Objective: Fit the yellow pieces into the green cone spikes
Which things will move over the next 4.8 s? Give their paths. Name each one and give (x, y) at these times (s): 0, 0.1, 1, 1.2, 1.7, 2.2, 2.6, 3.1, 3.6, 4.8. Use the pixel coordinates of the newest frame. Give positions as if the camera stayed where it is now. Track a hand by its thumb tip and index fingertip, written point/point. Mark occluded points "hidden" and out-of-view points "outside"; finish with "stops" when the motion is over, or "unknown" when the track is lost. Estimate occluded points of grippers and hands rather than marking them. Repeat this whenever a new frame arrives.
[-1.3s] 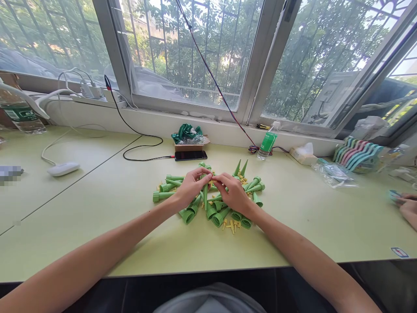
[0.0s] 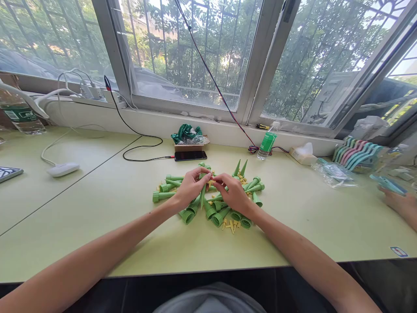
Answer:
right hand: (214, 183)/(212, 183) (214, 183)/(212, 182) (213, 186)/(212, 185) (213, 184)/(213, 186) (214, 183)/(217, 192) (213, 186)/(211, 184) (214, 184)/(213, 188) (214, 182)/(215, 189) (214, 185)/(210, 182) (215, 185)/(211, 180)

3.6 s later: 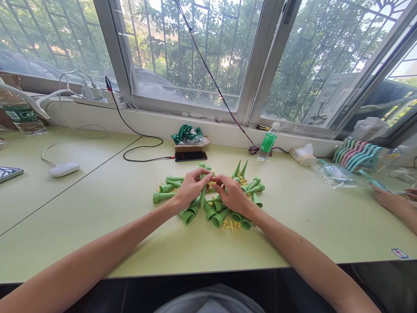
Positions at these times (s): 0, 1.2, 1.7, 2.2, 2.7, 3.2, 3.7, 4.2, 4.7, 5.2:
right hand: (214, 185)/(210, 183) (215, 185)/(211, 181) (215, 185)/(211, 183) (215, 183)/(217, 190) (214, 184)/(212, 185) (214, 185)/(211, 184) (215, 183)/(216, 190) (214, 185)/(212, 183) (214, 186)/(213, 186) (215, 186)/(213, 187)

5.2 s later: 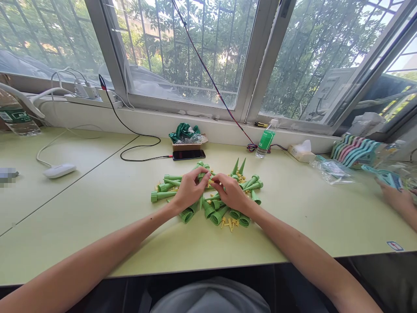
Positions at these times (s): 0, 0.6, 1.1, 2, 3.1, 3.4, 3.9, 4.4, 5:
green cone spike: (202, 194) (201, 195) (201, 195) (203, 194) (209, 193) (209, 191) (208, 178) (220, 170) (226, 169)
left hand: (212, 174)/(210, 178) (212, 174)/(210, 178) (212, 175)/(210, 178) (212, 177)/(214, 181) (211, 178)/(217, 177) (210, 175)/(214, 175) (208, 169)/(205, 169) (207, 173)/(204, 166) (209, 178)/(211, 174)
right hand: (213, 184)/(212, 186) (213, 183)/(212, 186) (213, 184)/(212, 186) (214, 184)/(216, 190) (217, 179)/(222, 188) (217, 176)/(221, 186) (212, 183)/(212, 183) (228, 167)/(226, 168) (229, 167)/(228, 168)

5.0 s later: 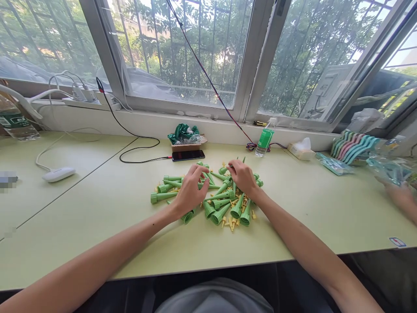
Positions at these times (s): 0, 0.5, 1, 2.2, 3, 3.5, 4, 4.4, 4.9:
right hand: (229, 167)/(228, 168) (229, 167)/(227, 171) (230, 165)/(227, 165) (224, 171)/(224, 173) (220, 178)/(225, 179) stops

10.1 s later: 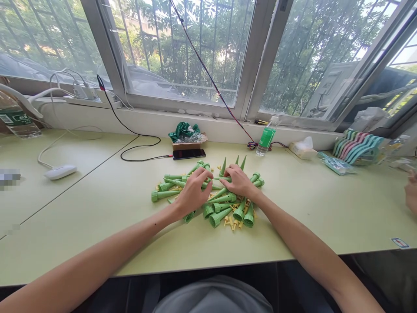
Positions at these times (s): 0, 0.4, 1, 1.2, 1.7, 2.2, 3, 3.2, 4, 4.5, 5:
green cone spike: (223, 179) (221, 171) (224, 173) (224, 173) (233, 161) (231, 168) stops
right hand: (221, 179)/(225, 179) (222, 172)/(225, 174) (217, 176)/(218, 175) (217, 176)/(218, 175) (235, 160)/(237, 162) (232, 164)/(233, 169) (229, 166)/(230, 169) (229, 167)/(230, 170) (230, 174)/(235, 177) (234, 180)/(237, 179) (234, 180)/(237, 179)

